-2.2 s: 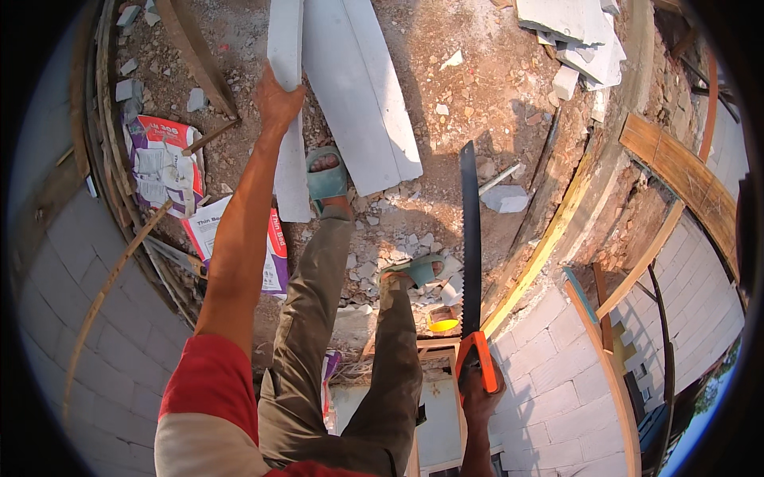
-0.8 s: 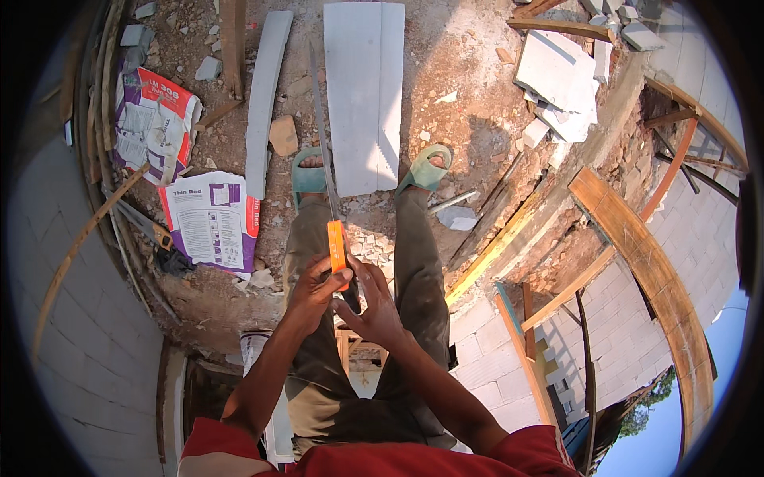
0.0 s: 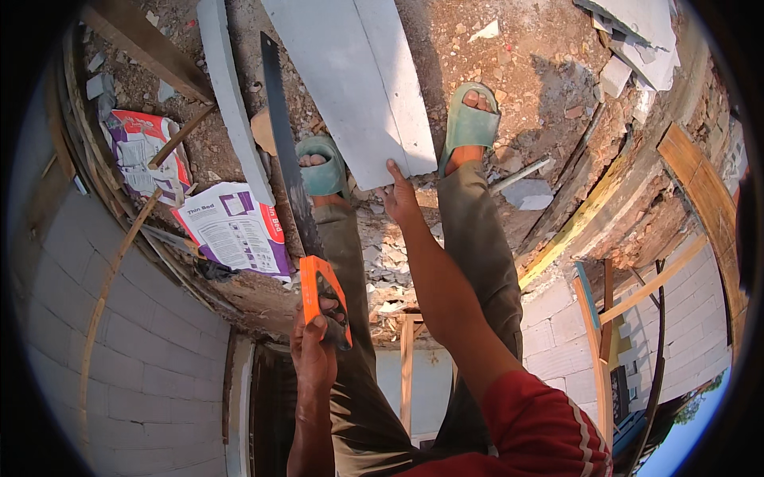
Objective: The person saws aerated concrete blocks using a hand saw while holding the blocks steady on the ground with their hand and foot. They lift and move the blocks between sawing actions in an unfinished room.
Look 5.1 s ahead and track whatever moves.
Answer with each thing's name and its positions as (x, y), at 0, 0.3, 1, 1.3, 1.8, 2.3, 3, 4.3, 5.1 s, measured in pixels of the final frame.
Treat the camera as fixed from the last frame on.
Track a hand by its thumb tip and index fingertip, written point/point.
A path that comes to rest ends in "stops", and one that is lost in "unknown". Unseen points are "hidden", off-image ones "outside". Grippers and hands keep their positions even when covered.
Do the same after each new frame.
hand saw with orange handle: (296, 197) (285, 194) (258, 252) (270, 285) (260, 286) (301, 287) (320, 272) (351, 345) (357, 358)
large scored aerated concrete block: (356, 78) (346, 66) (475, 0) outside hidden outside outside outside outside
left hand: (320, 318)/(325, 301) (304, 323)/(311, 309) (299, 360)/(309, 350) (313, 365)/(323, 358) (303, 374)/(314, 368) (322, 370)/(335, 365) (342, 346)/(356, 344) (377, 393)/(385, 390) (387, 406)/(387, 396)
right hand: (388, 164)/(388, 161) (394, 164)/(394, 158) (597, 110)/(594, 98) unknown

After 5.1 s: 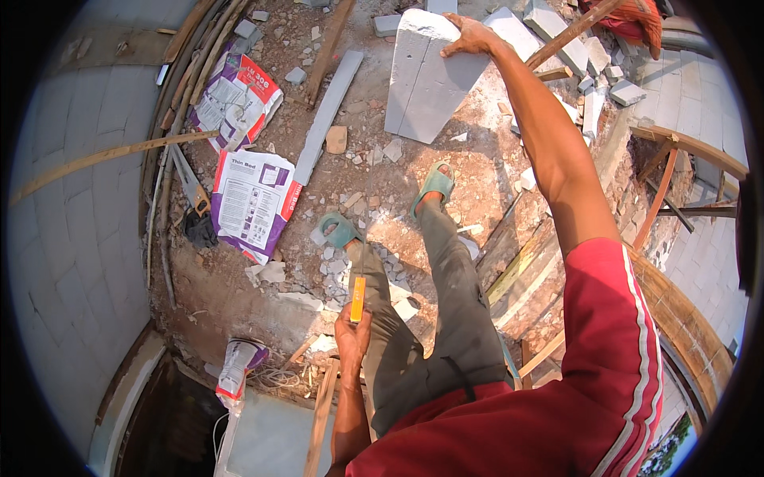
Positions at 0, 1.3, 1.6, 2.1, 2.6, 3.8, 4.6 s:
hand saw with orange handle: (362, 253) (381, 213) (379, 200) (386, 192) (391, 157) (417, 100) (423, 105)
large scored aerated concrete block: (430, 78) (436, 67) (436, 68) (436, 70) (438, 66) (451, 67) (457, 72)
left hand: (365, 311)/(364, 308) (382, 295)/(382, 289) (378, 296)/(379, 290) (386, 289)/(387, 282) (388, 261)/(389, 255) (401, 159)/(400, 156) (397, 168)/(395, 166)
right hand: (444, 53)/(443, 13) (449, 27)/(454, 4) (447, 25)/(453, 5) (450, 11)/outside (453, 11)/(453, 11) (486, 11)/(491, 8) (495, 13)/(501, 10)

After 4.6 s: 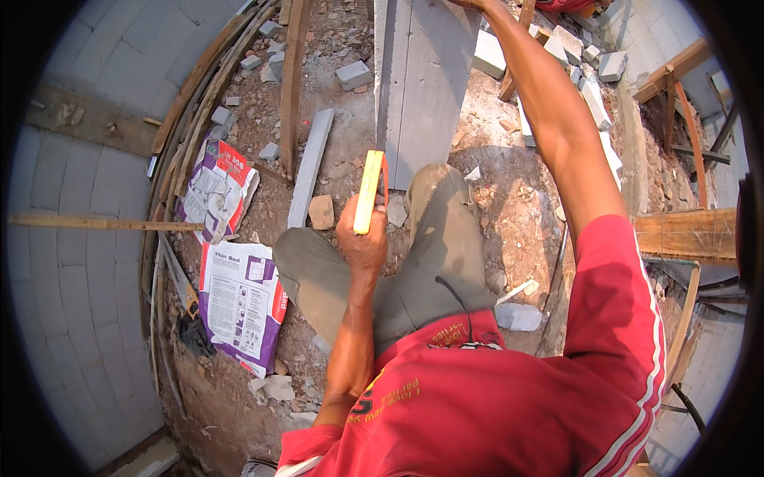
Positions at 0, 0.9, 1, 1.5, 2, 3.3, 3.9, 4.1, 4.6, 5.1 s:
hand saw with orange handle: (382, 107) (400, 86) (396, 84) (400, 85) (400, 84) (346, 158) (367, 172) (369, 175) (365, 176) (368, 155)
large scored aerated concrete block: (425, 83) (427, 72) (422, 73) (423, 74) (422, 78) (477, 107) (524, 164) (527, 183) (522, 216) (529, 183)
left hand: (377, 210)/(374, 208) (395, 197)/(392, 190) (393, 196)/(389, 189) (400, 195)/(397, 189) (404, 193)/(402, 185) (359, 213)/(350, 206) (371, 238)/(369, 228) (375, 239)/(372, 230) (374, 241)/(371, 233) (400, 185)/(392, 172)
right hand: outside outside outside outside outside (535, 48)/(561, 44) (613, 171)/(619, 173) (614, 215)/(618, 216) (594, 275)/(588, 275) (608, 202)/(615, 205)

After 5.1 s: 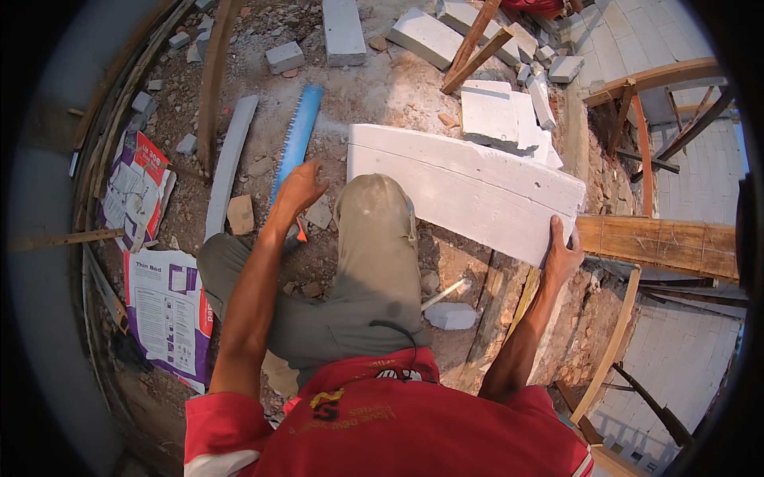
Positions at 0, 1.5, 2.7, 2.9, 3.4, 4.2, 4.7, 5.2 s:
hand saw with orange handle: (295, 149) (295, 149) (295, 149) (295, 149) (295, 149) (288, 163) (272, 143) (390, 89)
large scored aerated concrete block: (472, 188) (291, 82) (314, 143) (369, 108) (405, 54) (402, 60) stops
left hand: (328, 184)/(320, 169) (270, 94)/(228, 77) (246, 241)/(243, 217) (291, 212)/(299, 192) (363, 155)/(385, 156) (295, 237)/(286, 228) (258, 223)/(246, 206) (337, 236)/(327, 192)
right hand: (556, 217)/(562, 218) (358, 167)/(370, 158) (426, 107)/(415, 95) (483, 76)/(477, 65) (476, 44)/(506, 22) (508, 15)/(489, 4) outside/(491, 6) (499, 9)/(487, 8)

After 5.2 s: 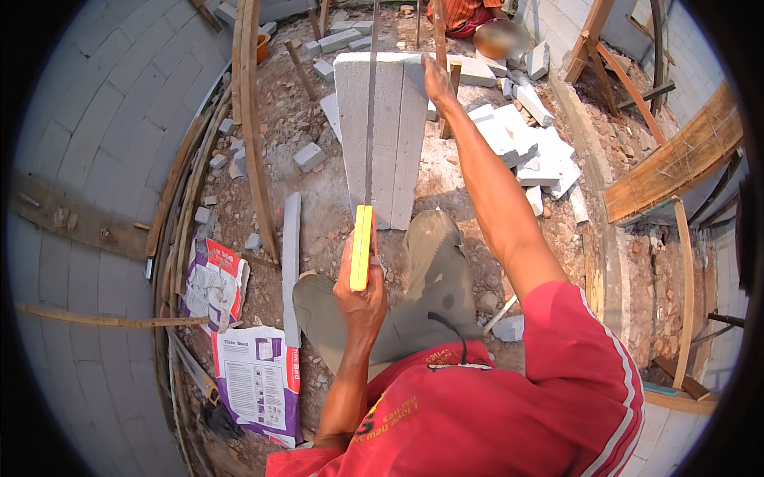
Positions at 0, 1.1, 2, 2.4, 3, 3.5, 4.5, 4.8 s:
hand saw with orange handle: (369, 155) (363, 148) (361, 156) (367, 161) (382, 175) (377, 157) (381, 144) (407, 140)
large scored aerated concrete block: (384, 134) (382, 131) (382, 136) (383, 133) (387, 132) (373, 139) (380, 134) (401, 123)
left hand: (369, 263)/(353, 235) (408, 190)/(387, 161) (406, 197)/(389, 165) (406, 208)/(391, 176) (403, 262)/(389, 229) (393, 250)/(380, 217) (394, 241)/(383, 206) (402, 244)/(394, 206)
right hand: (426, 55)/(423, 57) (429, 55)/(423, 61) (431, 57)/(429, 68) (431, 52)/(429, 58) (432, 47)/(433, 53) (423, 58)/(422, 62) (433, 57)/(434, 60) (442, 54)/(440, 57)

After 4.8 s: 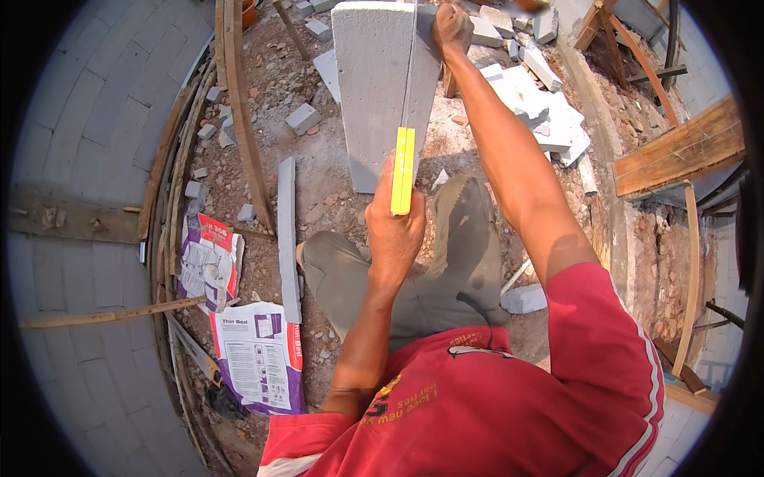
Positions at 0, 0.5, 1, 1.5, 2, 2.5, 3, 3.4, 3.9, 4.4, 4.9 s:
hand saw with orange handle: (408, 98) (379, 156) (410, 108) (389, 137) (385, 149) (389, 109) (385, 164) (384, 161) (379, 116) (390, 158) (381, 123)
large scored aerated concrete block: (384, 91) (363, 107) (386, 92) (373, 102) (369, 102) (369, 102) (370, 106) (368, 105) (362, 106) (375, 105) (364, 107)
left hand: (394, 220)/(383, 179) (399, 246)/(375, 213) (393, 223)/(373, 181) (390, 233)/(377, 198) (387, 248)/(371, 210) (389, 219)/(375, 184) (392, 261)/(378, 229) (384, 258)/(367, 221) (383, 225)/(369, 184) (380, 249)/(362, 213) (383, 223)/(367, 186)

